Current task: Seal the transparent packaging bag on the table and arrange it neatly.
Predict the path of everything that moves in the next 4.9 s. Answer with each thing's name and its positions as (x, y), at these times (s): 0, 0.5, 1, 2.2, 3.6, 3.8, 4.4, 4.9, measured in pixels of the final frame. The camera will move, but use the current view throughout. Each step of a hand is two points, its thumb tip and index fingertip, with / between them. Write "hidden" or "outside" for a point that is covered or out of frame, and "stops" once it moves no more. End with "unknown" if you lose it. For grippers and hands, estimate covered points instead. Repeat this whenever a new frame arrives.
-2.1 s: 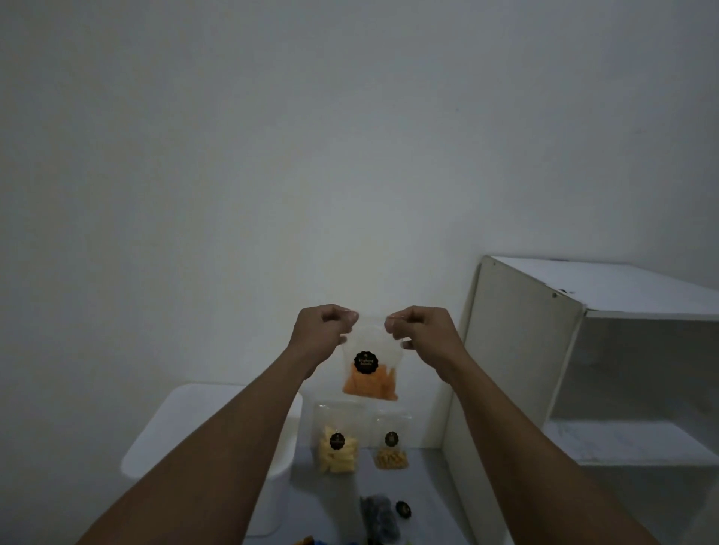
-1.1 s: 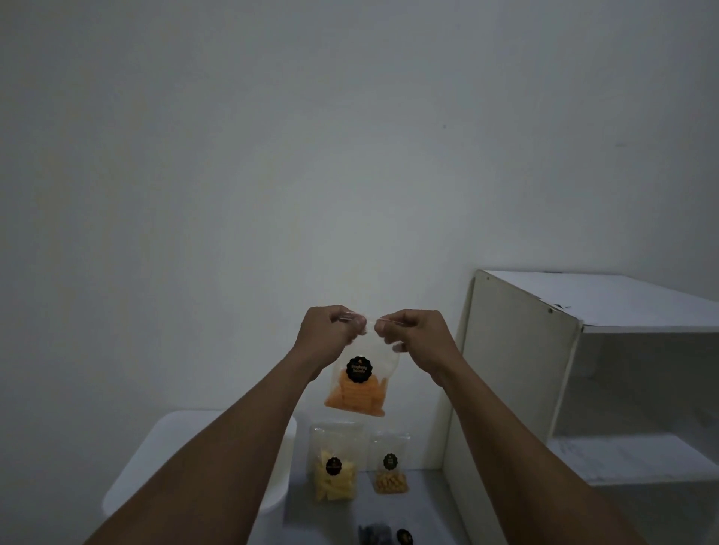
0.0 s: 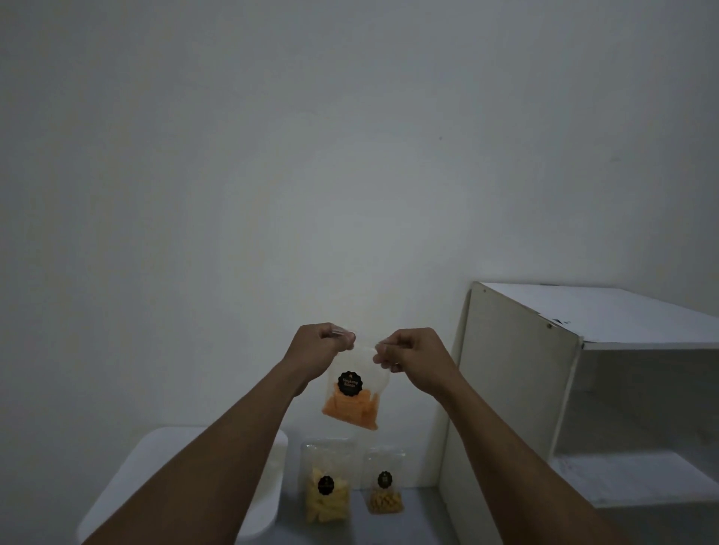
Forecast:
clear bag of orange snacks: (354, 385) (359, 388) (348, 391) (349, 415) (329, 520) (325, 508) stops
clear bag of dark snacks: outside outside outside outside outside outside outside (396, 497)
left hand: (352, 335)/(352, 339) (357, 330)/(352, 346) (353, 351)/(356, 351) (342, 373)/(344, 376) (313, 509)/(305, 502) (354, 497)/(348, 490) outside/(387, 535) (379, 503)/(378, 499)
right hand: (381, 348)/(379, 353) (378, 353)/(370, 359) (364, 351)/(363, 366) (349, 418)/(354, 409) (367, 495)/(362, 488) (385, 522)/(385, 508) outside (418, 486)/(418, 482)

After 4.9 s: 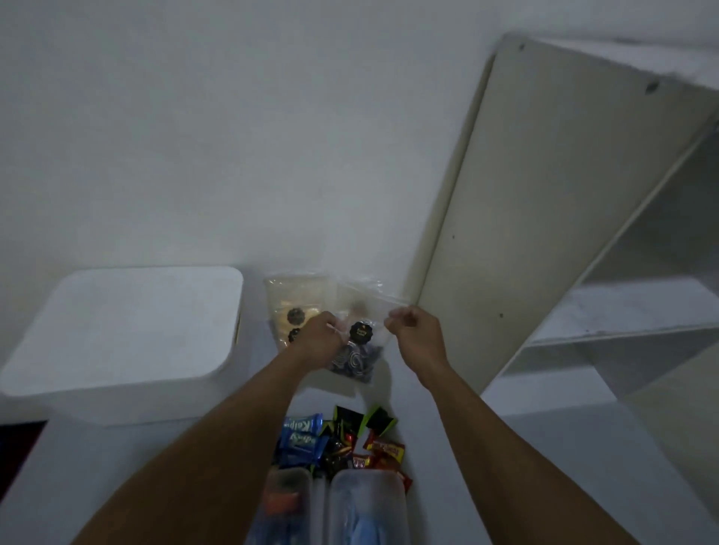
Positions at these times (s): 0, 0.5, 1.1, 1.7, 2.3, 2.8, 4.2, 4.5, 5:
clear bag of dark snacks: (361, 335) (334, 273) (299, 213) (298, 203) (314, 207) (310, 199) (294, 199) (303, 210) (329, 223)
left hand: (344, 337)/(343, 334) (325, 224)/(327, 236) (286, 110)/(296, 113) (297, 79)/(300, 91) (293, 77)/(293, 93) (303, 74)/(304, 95) (307, 87)/(301, 103) (315, 89)/(293, 96) (315, 115)/(310, 141)
right hand: (388, 321)/(388, 318) (375, 213)/(370, 222) (370, 119)/(370, 126) (372, 91)/(372, 98) (369, 87)/(366, 102) (341, 85)/(344, 101) (351, 92)/(352, 108) (372, 126)/(365, 128) (366, 151)/(354, 145)

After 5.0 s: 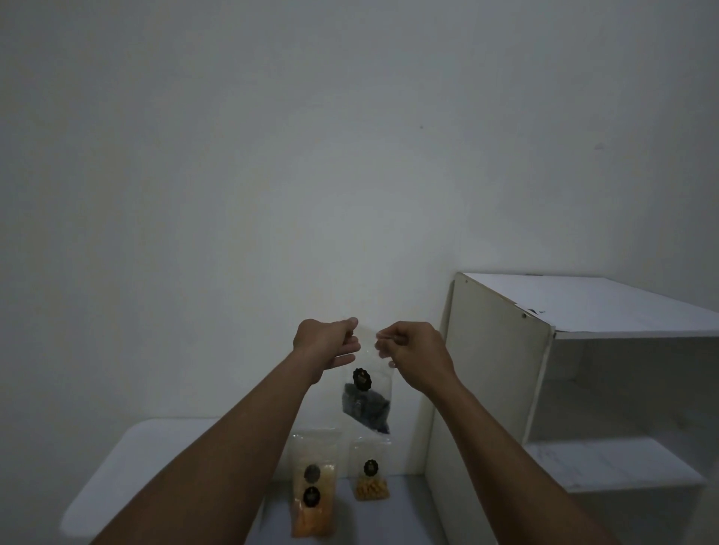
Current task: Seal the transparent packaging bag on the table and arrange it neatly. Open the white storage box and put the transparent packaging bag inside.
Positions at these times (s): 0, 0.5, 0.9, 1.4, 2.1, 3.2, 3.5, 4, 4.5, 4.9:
clear bag of dark snacks: (366, 382) (353, 384) (363, 390) (346, 400) (374, 465) (378, 479) stops
white storage box lid: (163, 474) (163, 474) (163, 474) (163, 474) (163, 474) (163, 474) (163, 474) (163, 474) (185, 472) (189, 468)
left hand: (357, 323)/(352, 335) (357, 341)/(359, 342) (355, 347)/(360, 344) (353, 353)/(357, 351) (359, 443)/(364, 442) (362, 447)/(354, 447) (318, 419)/(302, 413) (152, 437)/(136, 425) (117, 479)/(93, 472) (115, 478)/(96, 468)
right hand: (383, 342)/(376, 339) (371, 344)/(369, 352) (369, 353)/(363, 355) (368, 352)/(365, 365) (399, 440)/(389, 436) (398, 450)/(398, 442) (352, 416)/(363, 416) (239, 428)/(265, 428) (231, 467)/(262, 466) (222, 465)/(265, 467)

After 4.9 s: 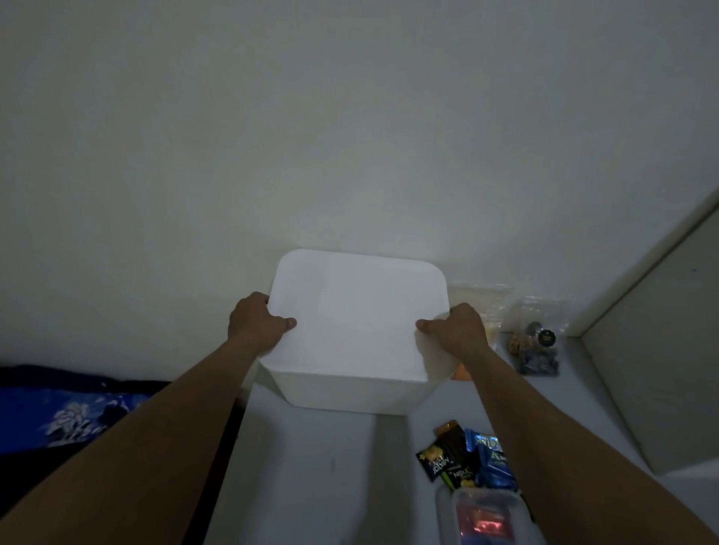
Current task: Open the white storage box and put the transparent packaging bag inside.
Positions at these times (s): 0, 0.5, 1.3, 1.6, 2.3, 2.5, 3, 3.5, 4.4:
clear bag of orange snacks: (462, 371) (462, 371) (462, 371) (462, 371) (462, 371) (462, 371) (462, 371) (462, 371) (477, 351)
white storage box lid: (356, 315) (357, 296) (309, 480) (316, 532) (317, 534) (316, 536) (339, 494) stops
left hand: (295, 321)/(269, 307) (284, 301)/(262, 272) (207, 512)/(206, 446) outside/(225, 494) outside/(221, 504) outside/(238, 493) (326, 514)/(300, 452) (502, 394)/(470, 343) (485, 344)/(463, 327)
right hand: (410, 322)/(442, 324) (431, 301)/(456, 279) (390, 521)/(423, 481) outside/(421, 534) outside/(416, 528) outside/(407, 533) (407, 543)/(429, 513) (567, 421)/(576, 417) (560, 329)/(581, 314)

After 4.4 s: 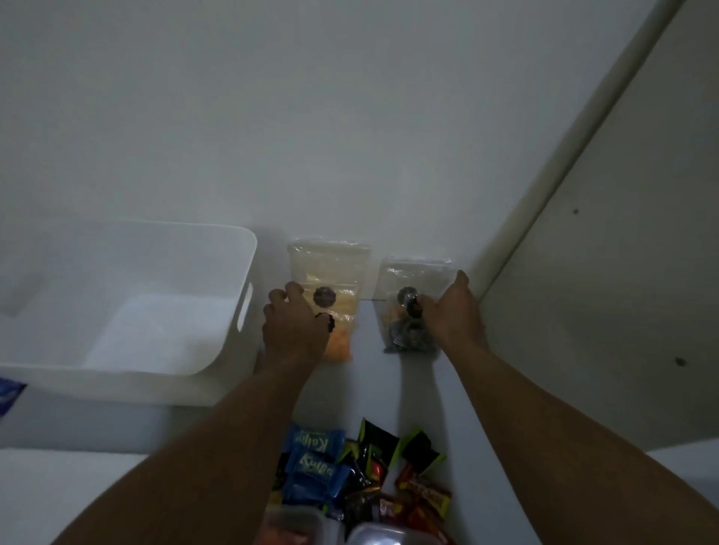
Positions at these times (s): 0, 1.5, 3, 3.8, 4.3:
clear bag of orange snacks: (331, 325) (237, 223) (122, 283) (219, 312) (224, 320)
clear bag of dark snacks: (413, 311) (373, 232) (220, 282) stops
left hand: (326, 317)/(300, 295) (220, 147)/(234, 150) (98, 247)/(106, 247) (191, 270)/(196, 252) (265, 236)/(263, 213)
right hand: (426, 295)/(457, 276) (398, 150)/(370, 120) (224, 246)/(224, 226) (236, 264)/(250, 255) (323, 254)/(347, 241)

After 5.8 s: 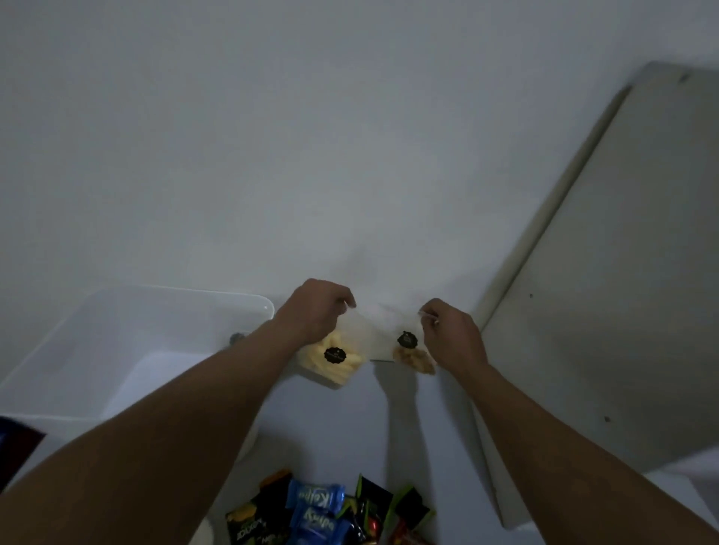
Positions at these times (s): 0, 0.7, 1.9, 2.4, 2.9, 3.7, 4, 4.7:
clear bag of yellow snack sticks: (338, 349) (137, 291) (91, 334) (108, 308) (177, 377) (197, 392) (197, 393) (182, 411)
small clear bag of golden snacks: (409, 342) (254, 294) (202, 392) (214, 385) (214, 385) (214, 385) (214, 385) hidden
left hand: (340, 304)/(351, 305) (112, 209)/(134, 214) (45, 282)/(67, 280) (56, 251)/(80, 247) (149, 323)/(170, 326) (195, 358)/(196, 353) (201, 356)/(202, 345) (182, 383)/(188, 359)
right hand: (430, 317)/(420, 315) (299, 255)/(272, 221) (202, 366)/(213, 344) (246, 350)/(255, 328) (258, 351)/(267, 315) (242, 345)/(266, 318) (238, 349)/(265, 321) (258, 413)/(291, 385)

